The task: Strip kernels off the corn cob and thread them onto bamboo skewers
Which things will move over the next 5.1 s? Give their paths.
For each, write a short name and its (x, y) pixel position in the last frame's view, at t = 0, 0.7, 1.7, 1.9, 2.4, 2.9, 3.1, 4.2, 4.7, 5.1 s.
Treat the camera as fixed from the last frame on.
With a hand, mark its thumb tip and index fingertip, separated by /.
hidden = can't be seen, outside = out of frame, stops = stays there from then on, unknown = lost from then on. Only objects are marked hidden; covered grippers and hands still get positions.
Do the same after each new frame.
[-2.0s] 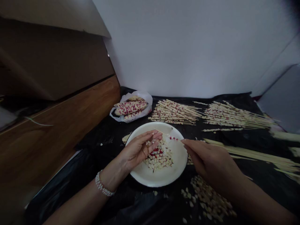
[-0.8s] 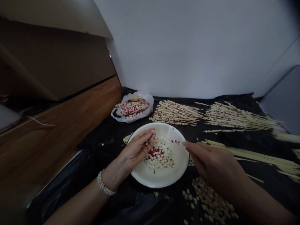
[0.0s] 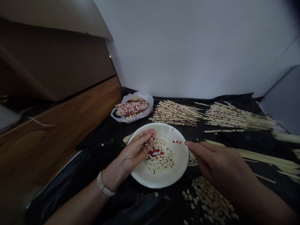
left hand: (151, 135)/(152, 131) (152, 134)/(153, 131) (155, 146)/(159, 131) (153, 138)/(157, 135) (153, 137)/(155, 131) (152, 136)/(153, 128) (152, 135)/(154, 128) (152, 135)/(151, 129) stops
right hand: (197, 152)/(186, 148) (194, 153)/(183, 147) (191, 150)/(183, 143) (190, 150)/(182, 143) (191, 151)/(183, 146) (192, 153)/(182, 148) stops

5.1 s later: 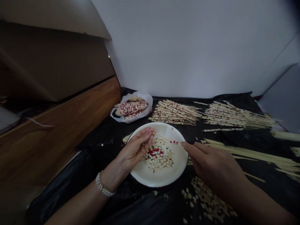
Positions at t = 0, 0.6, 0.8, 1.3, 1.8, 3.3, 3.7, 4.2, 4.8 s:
handful of red and white corn kernels: (147, 142) (148, 144) (147, 144) (153, 147) (150, 145) (147, 143) (147, 143) (147, 143) (150, 145)
left hand: (149, 135)/(149, 128) (152, 134)/(152, 131) (152, 134)/(152, 131) (155, 144)/(159, 133) (152, 137)/(155, 134) (150, 133)/(152, 129) (151, 135)/(152, 130) (151, 134)/(152, 131) (155, 138)/(157, 135)

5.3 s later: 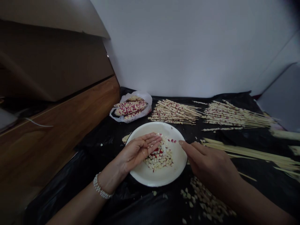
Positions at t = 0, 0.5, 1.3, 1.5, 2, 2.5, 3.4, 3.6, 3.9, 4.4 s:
handful of red and white corn kernels: (151, 144) (153, 147) (156, 152) (156, 153) (148, 145) (147, 142) (145, 142) stops
left hand: (150, 149)/(156, 133) (153, 136)/(157, 134) (155, 164)/(160, 167) (160, 151)/(159, 149) (152, 138)/(154, 132) (150, 135)/(149, 130) stops

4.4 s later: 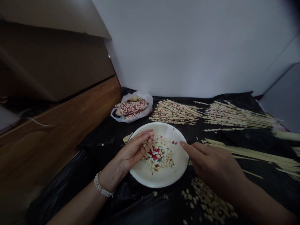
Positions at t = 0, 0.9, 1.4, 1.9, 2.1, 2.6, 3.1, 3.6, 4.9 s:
left hand: (149, 135)/(151, 131) (153, 143)/(156, 133) (153, 138)/(155, 132) (151, 137)/(151, 132) (151, 136)/(151, 132) (150, 136)/(150, 132) (149, 134)/(149, 131) (149, 136)/(148, 130) (150, 133)/(151, 131)

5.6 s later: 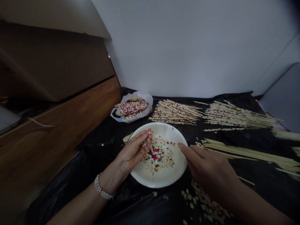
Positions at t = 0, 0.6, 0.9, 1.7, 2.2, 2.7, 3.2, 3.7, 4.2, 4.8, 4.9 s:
bamboo skewer with corn kernels: (175, 144) (176, 144) (176, 144) (175, 144) (174, 144) (178, 135) (178, 137) (162, 140) (165, 147) (178, 135) (185, 131)
handful of red and white corn kernels: (144, 144) (144, 143) (144, 143) (146, 144) (148, 146) (148, 135) (159, 139) hidden hidden hidden hidden
left hand: (148, 135)/(148, 131) (147, 133)/(147, 128) (148, 133)/(148, 128) (149, 133)/(151, 130) (152, 136)/(153, 132) (151, 127)/(153, 123) (165, 130)/(167, 128) (142, 106)/(152, 117) (149, 114)/(154, 128) (141, 108)/(148, 118) (138, 110)/(144, 118)
right hand: (190, 155)/(179, 146) (189, 155)/(180, 146) (190, 155)/(180, 146) (188, 156)/(179, 146) (188, 154)/(178, 146) (199, 147)/(186, 141) (194, 146)/(182, 142) (171, 153)/(175, 170) (167, 155)/(166, 171) (185, 140)/(186, 152) (195, 137)/(194, 146)

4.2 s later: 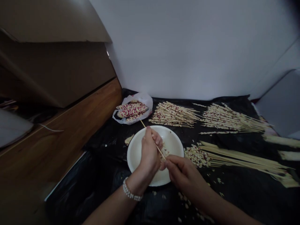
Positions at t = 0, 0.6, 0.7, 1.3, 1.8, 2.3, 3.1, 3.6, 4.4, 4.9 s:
bamboo skewer with corn kernels: (162, 155) (174, 144) (180, 141) (174, 141) (176, 145) (178, 139) (175, 144) (173, 145) (174, 147) (174, 148)
handful of red and white corn kernels: hidden hidden hidden hidden hidden (160, 154) (154, 146) (155, 145) (154, 146) (154, 148)
left hand: (149, 125)/(153, 138) (142, 119)/(148, 128) (139, 120)/(144, 128) (160, 139)/(167, 139) (168, 165)/(178, 161) (164, 153)/(167, 152) (157, 141)/(156, 138) (158, 140)/(158, 136) (157, 141)/(155, 138) (158, 142)/(157, 139)
right hand: (163, 163)/(162, 175) (179, 149)/(179, 158) (188, 146)/(187, 154) (180, 149)/(175, 150) (180, 150)/(177, 153) (184, 148)/(177, 142) (184, 151)/(176, 144) (183, 154)/(174, 145) stops

